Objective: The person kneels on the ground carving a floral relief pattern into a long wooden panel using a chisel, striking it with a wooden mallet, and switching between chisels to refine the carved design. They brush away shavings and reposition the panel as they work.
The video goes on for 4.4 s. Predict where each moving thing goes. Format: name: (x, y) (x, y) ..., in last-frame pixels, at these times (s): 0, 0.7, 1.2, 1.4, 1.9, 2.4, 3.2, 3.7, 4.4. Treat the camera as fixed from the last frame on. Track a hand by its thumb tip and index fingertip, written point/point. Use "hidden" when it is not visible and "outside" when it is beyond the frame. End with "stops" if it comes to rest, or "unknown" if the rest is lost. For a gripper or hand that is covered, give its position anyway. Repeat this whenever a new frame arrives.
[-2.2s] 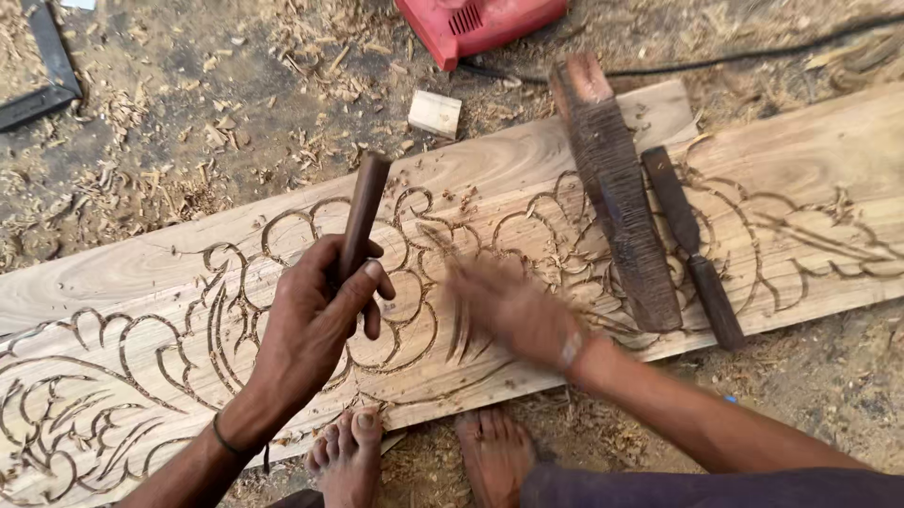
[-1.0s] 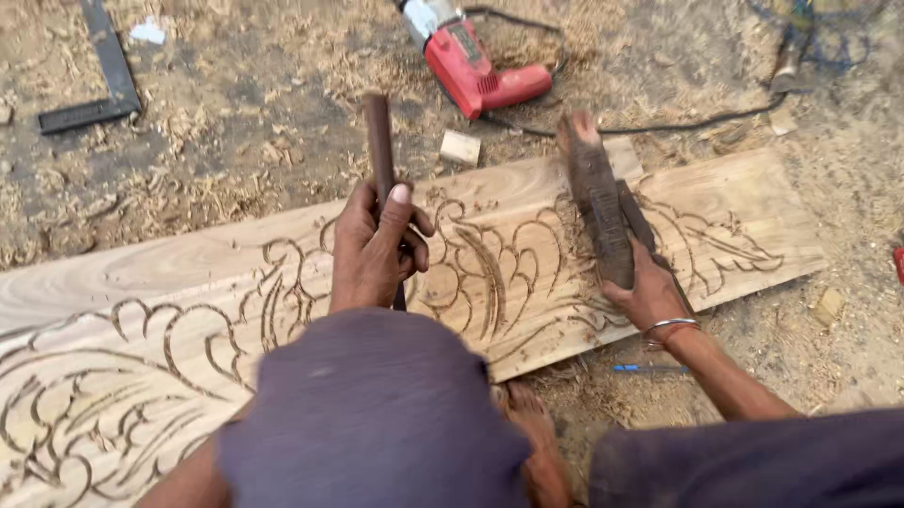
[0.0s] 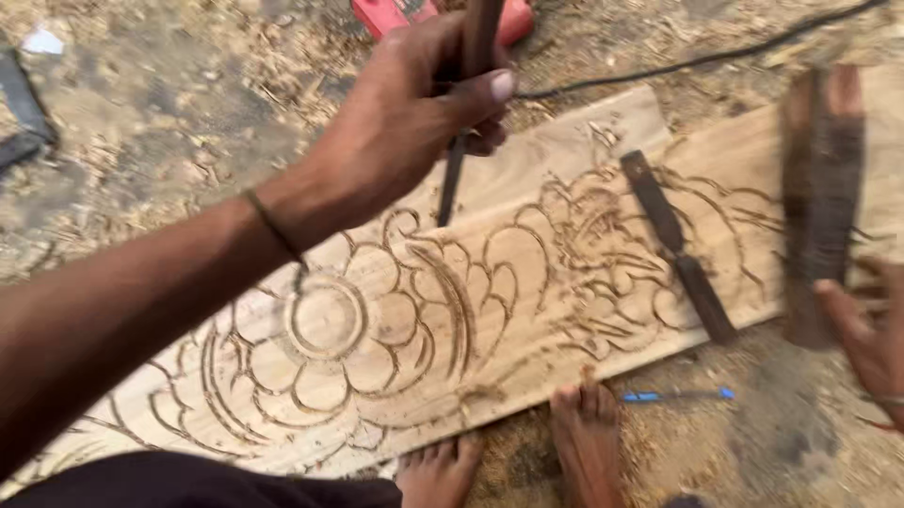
chisel with round brown handle and silver ferrule: (469, 92) (568, 190) (611, 205) (612, 202) (610, 195) (605, 208) (658, 194) (708, 193) (682, 203)
dark wooden block mallet: (822, 205) (698, 252) stops
left hand: (501, 80)/(499, 86) (438, 216)/(418, 166) (498, 346)/(512, 281) (462, 289)/(435, 225) (484, 388)/(482, 323) (478, 421)/(499, 373) (474, 342)/(467, 271) (548, 373)/(583, 337) (539, 378)/(550, 305)
right hand: (810, 281)/(840, 263) (571, 214)/(546, 231) (618, 216)/(588, 221) (618, 213)/(587, 216) (602, 220)/(588, 213) (588, 235)/(581, 229) (632, 211)/(625, 209) (682, 205)/(676, 210) (657, 220)/(647, 223)

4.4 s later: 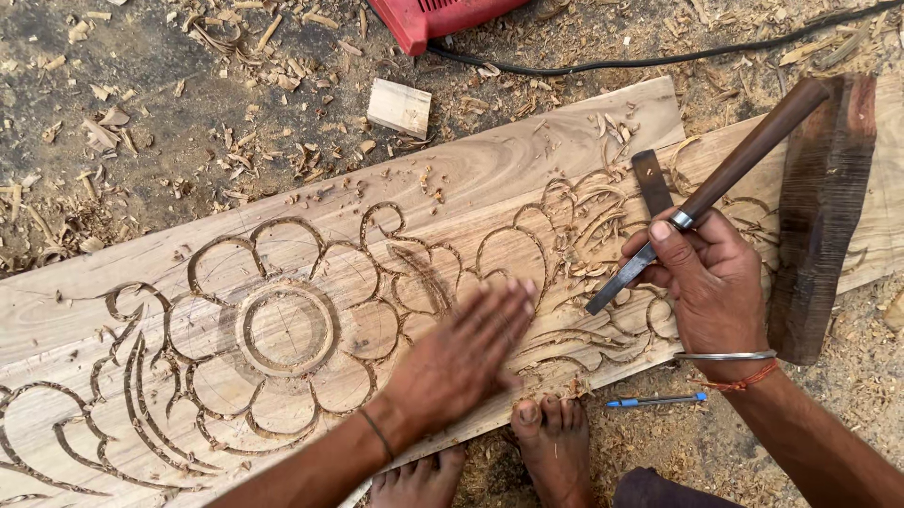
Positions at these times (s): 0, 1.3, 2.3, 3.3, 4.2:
chisel with round brown handle and silver ferrule: (689, 212) (663, 241) (647, 252) (637, 255) (632, 258)
left hand: (520, 380)/(534, 304) (465, 460)/(485, 432) (478, 467)/(488, 441) (472, 458)/(484, 434) (457, 456)/(479, 426)
right hand: (661, 227)/(649, 228) (634, 255)/(625, 255) (647, 248)/(620, 262) (634, 257)/(610, 260) (627, 259)/(602, 257)

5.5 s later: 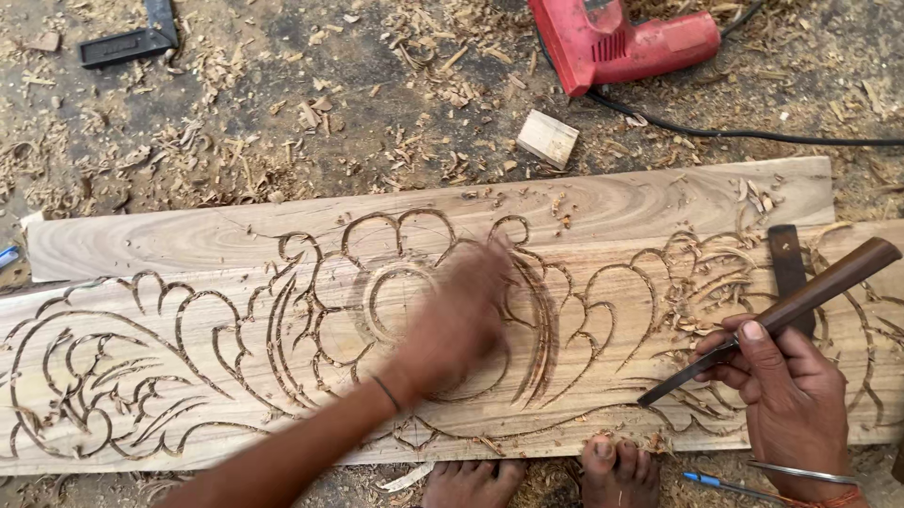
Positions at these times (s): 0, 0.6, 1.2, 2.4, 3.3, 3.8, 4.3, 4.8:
chisel with round brown handle and silver ferrule: (749, 333) (699, 290) (692, 285) hidden hidden (696, 279) stops
narrow chisel with faceted wooden handle: hidden hidden hidden hidden hidden hidden (224, 409) (436, 291)
left hand: (489, 309)/(500, 232) (540, 355)/(542, 290) (517, 438)/(545, 388) (126, 469)/(107, 446) outside (355, 441)/(342, 448) (212, 473)/(189, 438) (411, 353)/(394, 320)
right hand: (753, 326)/(725, 322) (699, 316)/(719, 273) (680, 285)/(682, 247) unknown

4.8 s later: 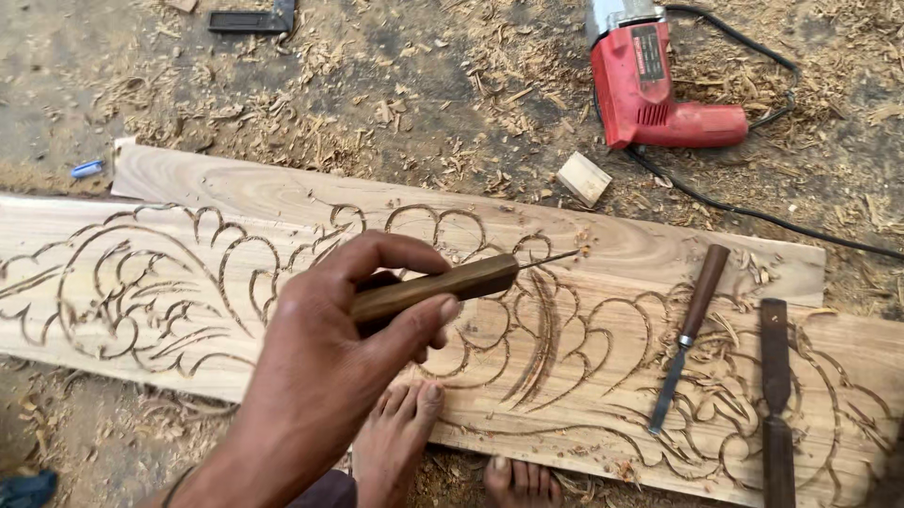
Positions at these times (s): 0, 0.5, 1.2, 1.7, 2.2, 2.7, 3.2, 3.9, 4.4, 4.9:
narrow chisel with faceted wooden handle: (466, 281) (532, 261) (489, 259) (498, 252) (477, 264) (459, 261) (618, 156) (581, 160) (516, 214) (533, 219)
left hand: (433, 326)/(423, 297) (501, 283)/(497, 246) (487, 262)/(480, 239) (496, 246)/(492, 232) (470, 254)/(467, 232) (448, 237)/(454, 219) (615, 196)/(600, 186) (612, 168)/(596, 151) (531, 218)/(526, 207) (543, 232)/(549, 203)
right hand: (482, 441)/(455, 422) (436, 402)/(416, 386) (447, 426)/(423, 419) (449, 420)/(425, 405) (532, 489)/(543, 502) (559, 490)/(568, 495) (642, 251)/(620, 259) (682, 255)/(661, 241) (747, 499)/outside outside/(574, 507)

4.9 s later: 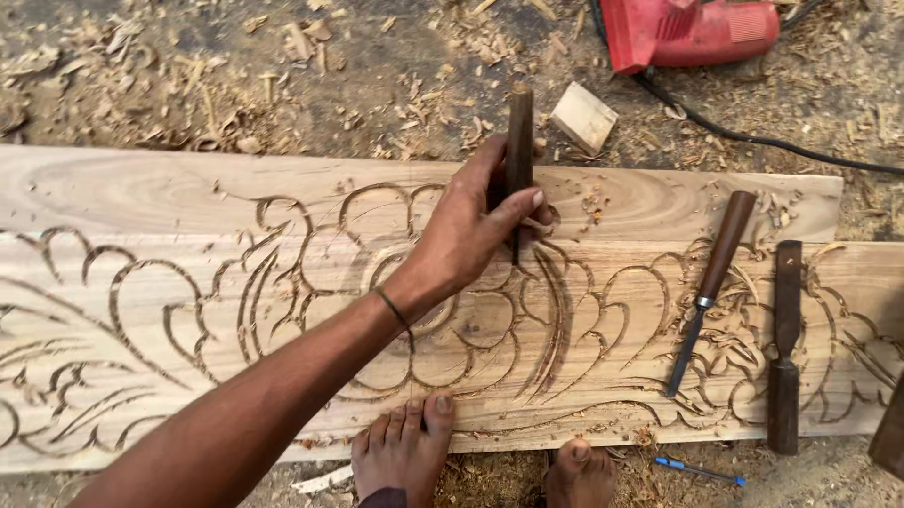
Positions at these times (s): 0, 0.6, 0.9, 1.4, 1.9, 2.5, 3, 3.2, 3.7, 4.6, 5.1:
dark wooden block mallet: (890, 430) (837, 170) (789, 109) (752, 88) (716, 67) (686, 65) (769, 78) (765, 71) (737, 65) (735, 61) (699, 80)
narrow chisel with faceted wooden handle: (518, 176) (498, 180) (513, 178) (521, 173) (537, 182) (525, 183) (536, 189) (530, 184) (530, 190) (499, 170) (529, 261)
left hand: (536, 195)/(535, 152) (528, 185)/(515, 148) (530, 190)/(526, 151) (540, 191)/(528, 141) (552, 209)/(542, 157) (545, 199)/(542, 155) (552, 212)/(547, 170) (547, 204)/(539, 154) (546, 206)/(536, 155) (528, 191)/(526, 165) (548, 252)/(546, 236)
right hand: (560, 449)/(565, 439) (552, 446)/(568, 434) (566, 457)/(571, 452) (568, 462)/(572, 454) (560, 445)/(568, 434) (558, 438)/(568, 424) (537, 422)/(525, 383) (678, 127)/(685, 89) (690, 143)/(673, 47) (705, 146)/(722, 17) (699, 173)/(715, 23)

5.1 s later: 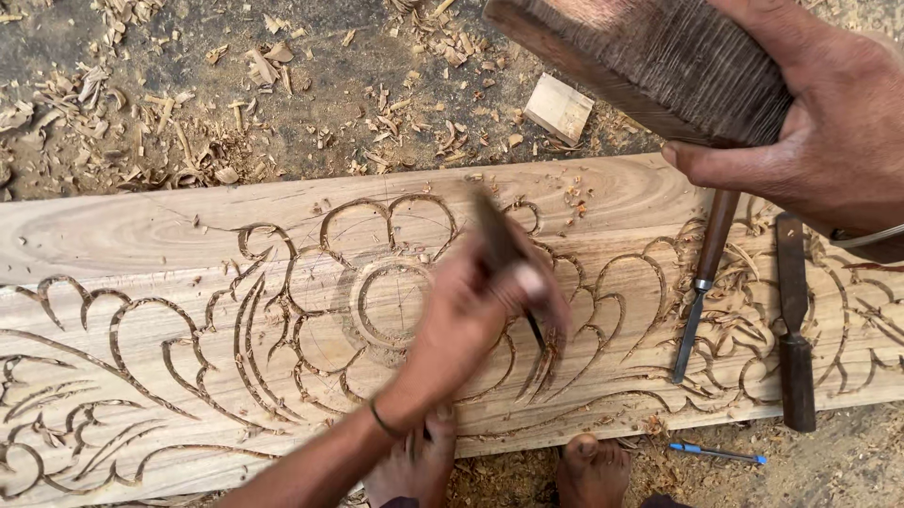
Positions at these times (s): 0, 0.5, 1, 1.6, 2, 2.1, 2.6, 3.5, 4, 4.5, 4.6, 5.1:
dark wooden block mallet: (657, 63) (645, 67) (645, 73) (771, 87) (657, 113) (736, 72) (705, 69) (659, 63) (665, 66) (663, 59) (620, 114) (658, 75)
narrow chisel with faceted wooden handle: (510, 262) (490, 200) (542, 192) (561, 196) (545, 201) (542, 204) (523, 224) (526, 198) (513, 184) (522, 201) (527, 210) (511, 189)
left hand: (528, 252)/(526, 236) (515, 210)/(511, 185) (559, 213)/(557, 172) (575, 227)/(579, 176) (563, 226)/(560, 179) (559, 225)/(555, 176) (544, 225)/(541, 206) (545, 225)/(538, 185) (533, 200)/(531, 169) (543, 218)/(534, 184) (545, 224)/(539, 194) (537, 206)/(534, 191)
right hand: (680, 153)/outside (678, 154)/(672, 27) (689, 131)/(684, 75) (712, 173)/(710, 76) (697, 168)/(695, 46) (696, 166)/(698, 58) (700, 154)/(706, 10) (684, 138)/(667, 35) (687, 154)/(688, 8) (673, 161)/(630, 55) (682, 156)/(628, 59) (690, 170)/(682, 27)

